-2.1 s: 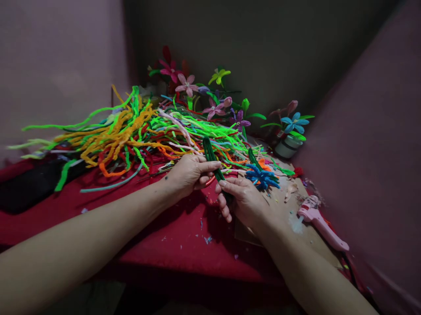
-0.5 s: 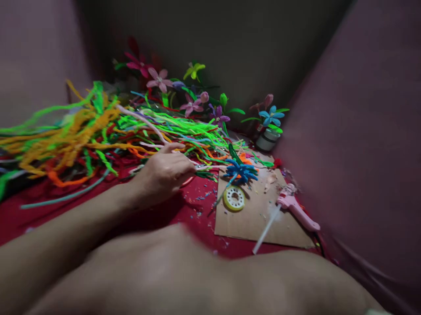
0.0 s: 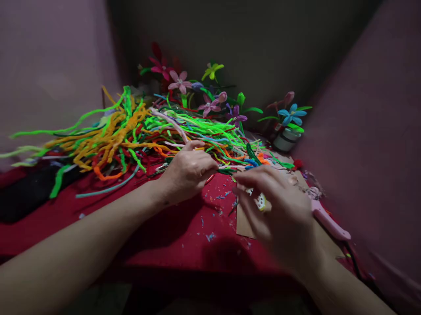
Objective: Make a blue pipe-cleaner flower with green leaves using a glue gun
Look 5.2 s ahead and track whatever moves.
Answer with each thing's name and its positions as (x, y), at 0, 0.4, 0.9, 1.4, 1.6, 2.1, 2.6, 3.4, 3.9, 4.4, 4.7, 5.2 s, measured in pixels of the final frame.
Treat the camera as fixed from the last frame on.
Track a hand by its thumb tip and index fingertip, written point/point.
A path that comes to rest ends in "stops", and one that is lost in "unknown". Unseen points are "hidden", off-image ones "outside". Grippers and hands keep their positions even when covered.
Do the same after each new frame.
dark green pipe-cleaner leaf: (220, 171) (219, 173) (218, 175) (219, 173) (220, 173) (220, 173) (221, 171) (226, 178) (221, 177) (208, 175) (212, 178) (217, 149)
left hand: (214, 168)/(216, 174) (213, 171)/(217, 176) (213, 173)/(215, 179) (213, 172)/(214, 177) (214, 172)/(214, 177) (215, 173)/(216, 177) (218, 172)/(219, 175) (220, 177)/(223, 185) (218, 173)/(216, 181) (222, 181)/(223, 189) (224, 183)/(222, 189) (219, 160)/(216, 159)
right hand: (236, 185)/(230, 183) (232, 177)/(226, 177) (231, 179)/(228, 183) (233, 180)/(232, 182) (233, 180)/(230, 179) (233, 177)/(230, 178) (231, 175)/(233, 179) (226, 173)/(229, 176) (227, 180)/(223, 185) (227, 183)/(227, 187) (226, 186)/(226, 193) (224, 169)/(225, 175)

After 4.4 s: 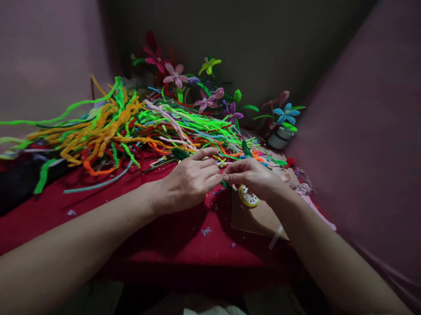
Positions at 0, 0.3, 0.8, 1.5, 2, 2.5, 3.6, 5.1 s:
dark green pipe-cleaner leaf: (205, 171) (209, 173) (214, 145) (214, 161) (215, 157) (213, 163) (213, 168) (227, 141)
left hand: (219, 177)/(220, 184) (220, 178)/(219, 185) (216, 155)/(213, 154) (224, 166)/(220, 166) (223, 158)/(218, 159) (209, 145)/(200, 153) (210, 144)/(200, 154) (234, 161)/(220, 162)
right hand: (223, 179)/(223, 182) (223, 182)/(222, 188) (221, 164)/(222, 170) (215, 175)/(220, 181) (216, 174)/(221, 186) (216, 177)/(221, 187) (217, 183)/(222, 193) (210, 187)/(213, 204)

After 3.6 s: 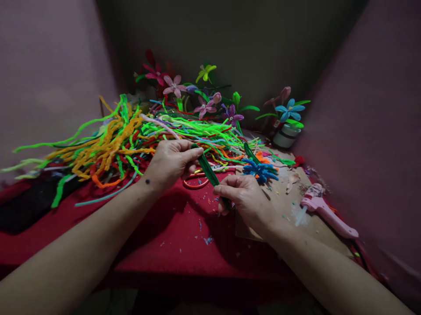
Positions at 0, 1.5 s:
dark green pipe-cleaner leaf: (210, 175) (225, 146)
left hand: (206, 151)/(197, 162) (234, 166)/(219, 167)
right hand: (215, 190)/(220, 201) (209, 195)/(213, 212)

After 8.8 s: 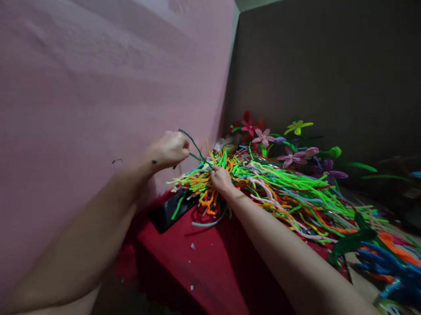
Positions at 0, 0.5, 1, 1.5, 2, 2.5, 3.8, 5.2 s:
dark green pipe cleaner: (209, 164) (237, 153) (297, 190) (316, 226) (322, 232) (308, 216) (303, 229) (314, 218)
dark green pipe cleaner: (195, 157) (218, 135) (281, 172) (309, 221) (314, 226) (304, 214) (301, 226) (312, 216)
left hand: (183, 153)/(185, 158) (205, 162)/(206, 160) (287, 184)/(278, 200) (308, 178)/(296, 187) (315, 184)/(309, 184) (277, 159)/(283, 162) (269, 147)/(276, 151) (311, 197)/(310, 202)
right hand: (211, 171)/(207, 170) (230, 157)/(219, 157) (290, 210)/(276, 216) (314, 246)/(286, 247) (317, 250)/(298, 257) (337, 253)/(318, 256) (345, 290)/(334, 305) (356, 271)/(347, 285)

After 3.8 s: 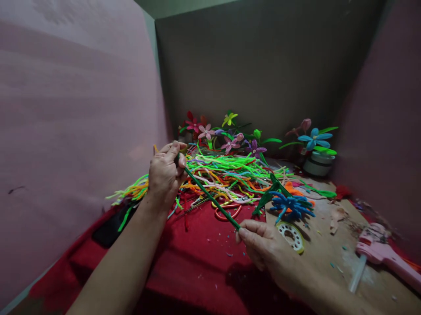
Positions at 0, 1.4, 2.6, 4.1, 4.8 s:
dark green pipe cleaner: (210, 199) (224, 189) (248, 211) (240, 195) (246, 204)
dark green pipe cleaner: (209, 197) (223, 188) (247, 209) (234, 203) (241, 211)
left hand: (180, 143)/(186, 146) (220, 174)/(223, 178) (248, 206)/(244, 207) (238, 200)/(233, 203) (246, 211)/(241, 216)
right hand: (237, 229)/(238, 242) (247, 215)/(246, 226) (245, 207)/(244, 213) (250, 206)/(247, 211) (249, 206)/(250, 209)

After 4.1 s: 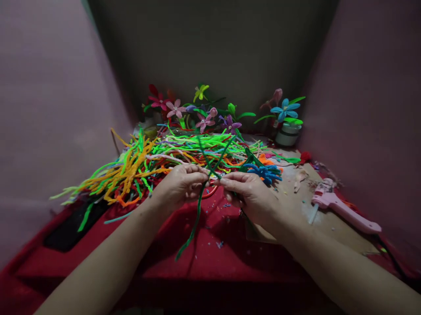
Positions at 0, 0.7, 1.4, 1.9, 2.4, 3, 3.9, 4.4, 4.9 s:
dark green pipe cleaner: (212, 171) (217, 180) (223, 179) (220, 175) (217, 163) (209, 175) (210, 172) (216, 174) (217, 175)
dark green pipe cleaner: (205, 181) (213, 187) (219, 184) (217, 175) (212, 163) (207, 175) (208, 172) (214, 174) (215, 175)
left hand: (210, 178)/(206, 181) (218, 187)/(213, 192) (216, 186)/(219, 178) (219, 182)/(221, 181) (220, 162)/(214, 167) (211, 155)/(204, 160) (215, 165)/(207, 170) (216, 168)/(212, 167) (213, 171)/(212, 179)
right hand: (221, 181)/(219, 186) (221, 181)/(222, 184) (222, 181)/(225, 184) (219, 186)/(219, 190) (219, 176)/(222, 172) (211, 183)/(211, 196) (209, 177)/(208, 181) (216, 174)/(214, 180) (220, 179)/(223, 181)

